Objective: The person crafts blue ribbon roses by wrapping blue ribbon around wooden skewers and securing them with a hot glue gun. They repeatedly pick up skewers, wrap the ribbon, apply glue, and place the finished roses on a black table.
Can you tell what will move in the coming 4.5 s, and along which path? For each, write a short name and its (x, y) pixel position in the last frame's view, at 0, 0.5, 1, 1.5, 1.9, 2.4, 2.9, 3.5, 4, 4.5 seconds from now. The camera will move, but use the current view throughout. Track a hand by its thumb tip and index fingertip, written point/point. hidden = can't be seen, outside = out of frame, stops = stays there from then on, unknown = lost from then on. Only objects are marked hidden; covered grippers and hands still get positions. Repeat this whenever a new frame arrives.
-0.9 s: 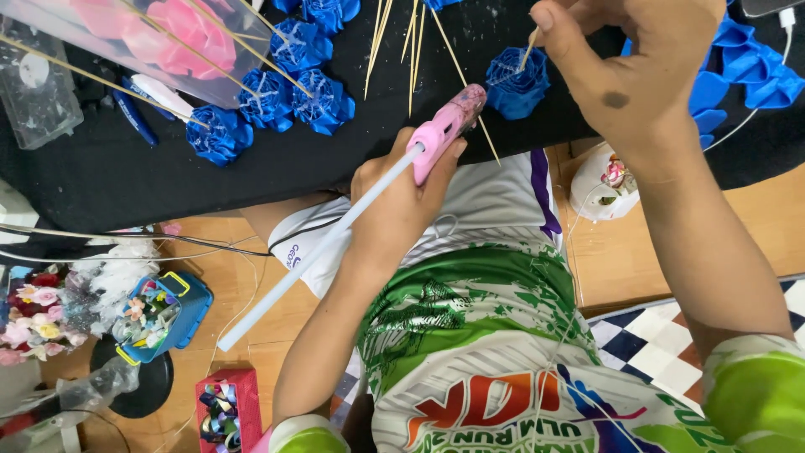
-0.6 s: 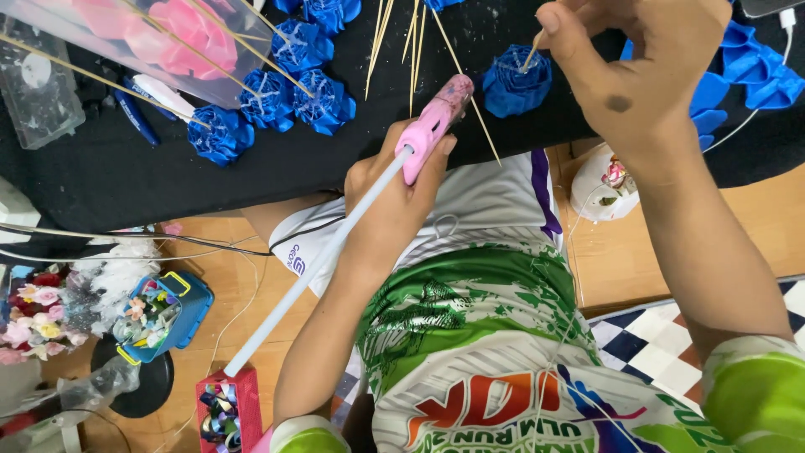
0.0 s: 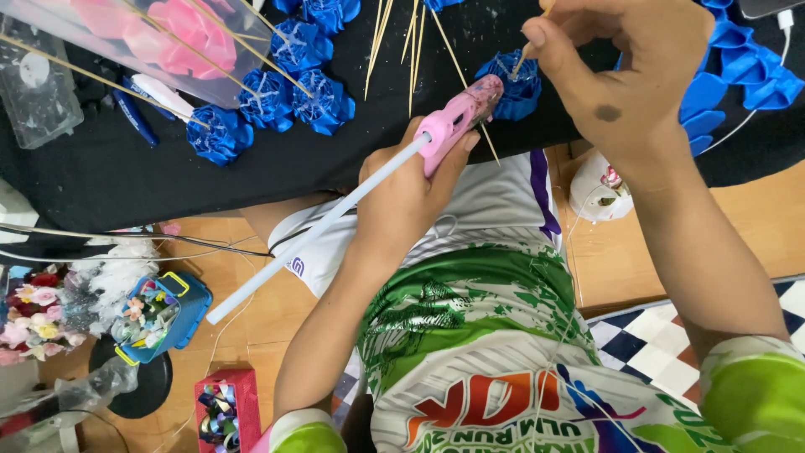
pink hot glue gun: (454, 122) (451, 120) (439, 123) (438, 124) (432, 114) (461, 120) (458, 123) (447, 127) (452, 126) (450, 139)
blue ribbon rose on a wooden skewer: (512, 83) (511, 80) (507, 77) (507, 77) (504, 80) (520, 80) (523, 79) (518, 73) (526, 67) (534, 61)
left hand: (470, 144)/(446, 130) (467, 141)/(441, 125) (454, 141)/(430, 127) (453, 141)/(426, 131) (444, 137)/(422, 137) (477, 143)/(453, 127) (473, 140)/(448, 131) (462, 144)/(431, 141) (462, 149)/(441, 137) (423, 170)/(424, 124)
right hand: (533, 27)/(544, 24) (530, 18)/(544, 21) (527, 9)/(541, 19) (533, 15)/(545, 5) (532, 20)/(547, 6) (540, 18)/(555, 25) (545, 12)/(565, 7) (550, 1)/outside unknown

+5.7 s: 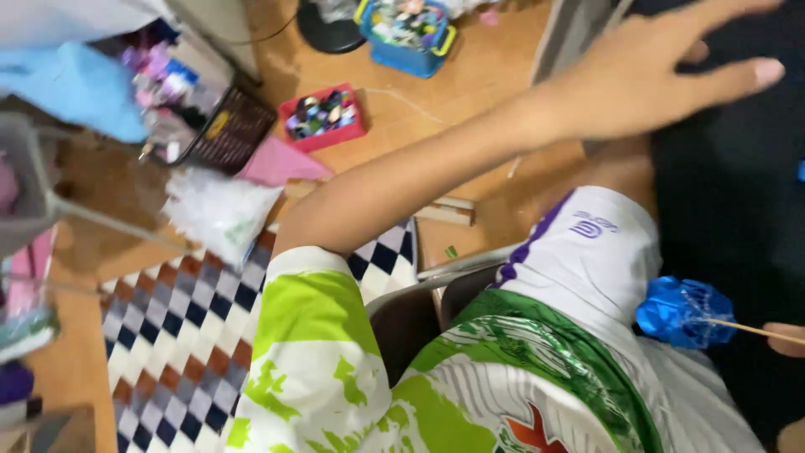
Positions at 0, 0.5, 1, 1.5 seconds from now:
blue ribbon rose on a wooden skewer: (686, 313) (595, 255) (600, 260) (653, 280)
left hand: (726, 92)/(738, 37) (539, 166)/(607, 222) (572, 188)/(628, 265) (562, 182)/(634, 231)
right hand: (721, 376)/(753, 318) (677, 275)/(705, 286) (653, 279)/(665, 279) outside

